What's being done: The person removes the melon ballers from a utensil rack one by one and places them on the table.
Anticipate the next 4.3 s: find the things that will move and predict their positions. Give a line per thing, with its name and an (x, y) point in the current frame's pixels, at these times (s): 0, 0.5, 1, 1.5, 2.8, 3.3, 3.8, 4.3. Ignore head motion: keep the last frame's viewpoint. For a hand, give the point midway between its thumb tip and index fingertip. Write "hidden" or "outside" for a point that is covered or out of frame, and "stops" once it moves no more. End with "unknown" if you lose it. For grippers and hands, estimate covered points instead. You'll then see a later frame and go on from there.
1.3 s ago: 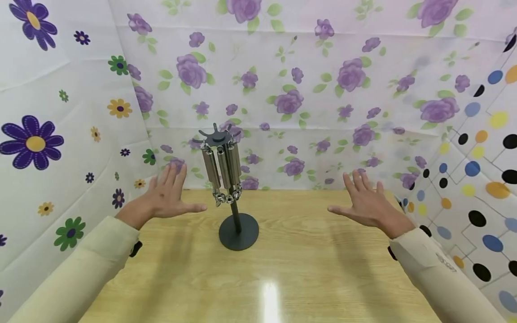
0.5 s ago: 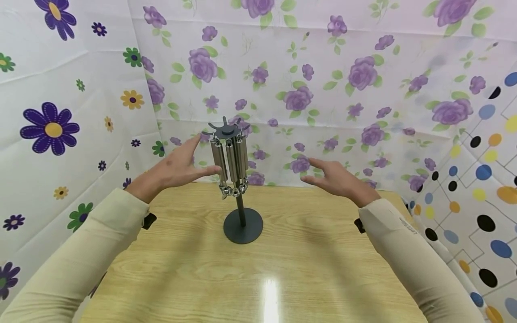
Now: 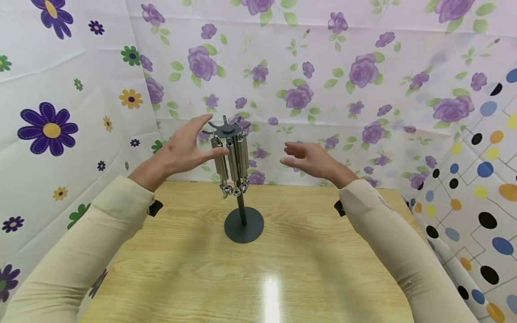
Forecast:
steel melon baller: hidden hidden hidden hidden (260, 153) (275, 166) (290, 184) (291, 197)
left hand: (219, 131) (233, 133) (232, 133) (228, 133) (236, 130) stops
right hand: (279, 152) (265, 148) (257, 146) (252, 144) (256, 147) (271, 159) (285, 175) (287, 187)

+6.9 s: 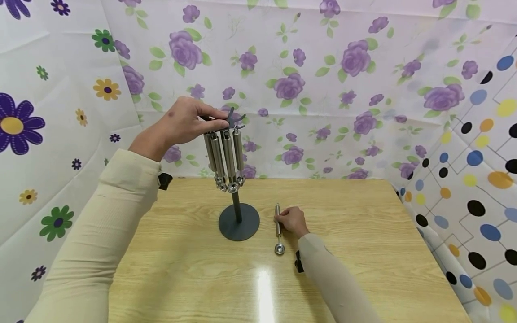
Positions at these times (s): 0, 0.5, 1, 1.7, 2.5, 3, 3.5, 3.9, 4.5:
steel melon baller: hidden hidden hidden hidden hidden hidden (242, 153) (247, 149) (265, 157)
right hand: (273, 217) (273, 218) (274, 218) (278, 191) (258, 161) (243, 153) (237, 153) (243, 151) (261, 160)

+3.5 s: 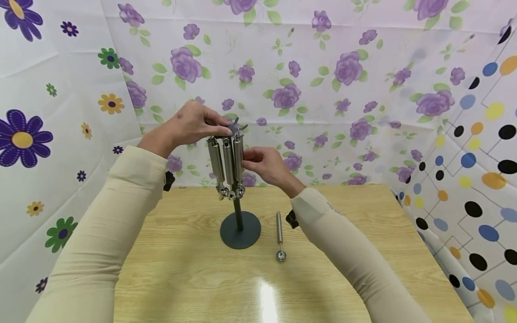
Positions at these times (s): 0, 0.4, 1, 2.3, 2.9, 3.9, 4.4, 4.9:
steel melon baller: (242, 160) (246, 156) (264, 163) (284, 178) (291, 189) (294, 202) (294, 211) (296, 220)
right hand: (237, 160) (243, 158) (260, 166) (279, 177) (286, 187) (290, 200) (290, 209) (291, 216)

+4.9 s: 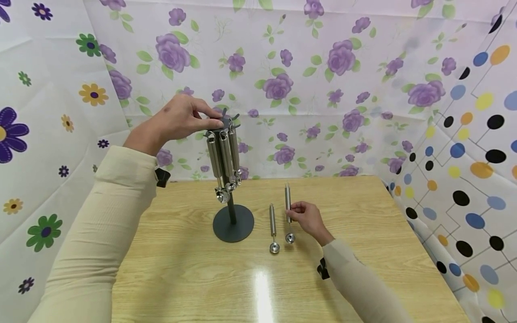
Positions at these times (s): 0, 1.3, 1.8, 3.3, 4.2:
steel melon baller: (288, 214) (289, 227) stops
right hand: (284, 209) (285, 221) (285, 222) (286, 201) (270, 157)

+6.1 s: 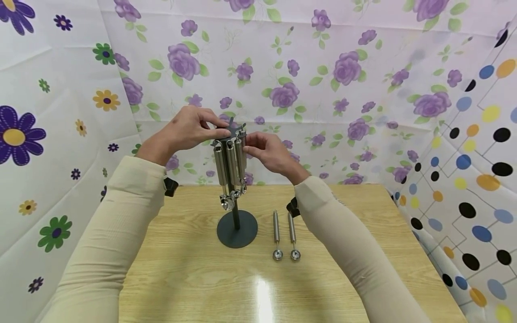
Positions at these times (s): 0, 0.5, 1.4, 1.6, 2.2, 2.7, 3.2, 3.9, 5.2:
steel melon baller: (243, 157) (253, 157) (280, 174) (284, 179) (296, 195) (305, 206) (310, 218) (310, 231) (306, 234)
right hand: (241, 147) (249, 148) (275, 167) (280, 171) (291, 185) (299, 197) (305, 208) (304, 216) (301, 221)

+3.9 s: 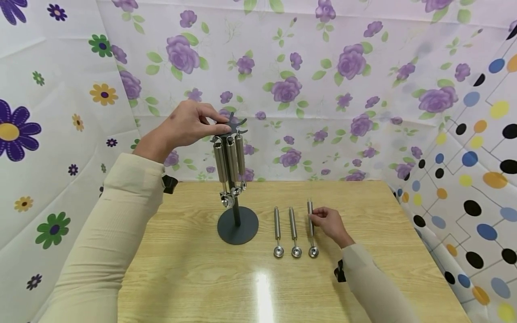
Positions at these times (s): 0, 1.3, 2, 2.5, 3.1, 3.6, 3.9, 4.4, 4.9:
right hand: (306, 213) (302, 218) (302, 218) (304, 196) (289, 171) (273, 159) (260, 155) (246, 152) (240, 153)

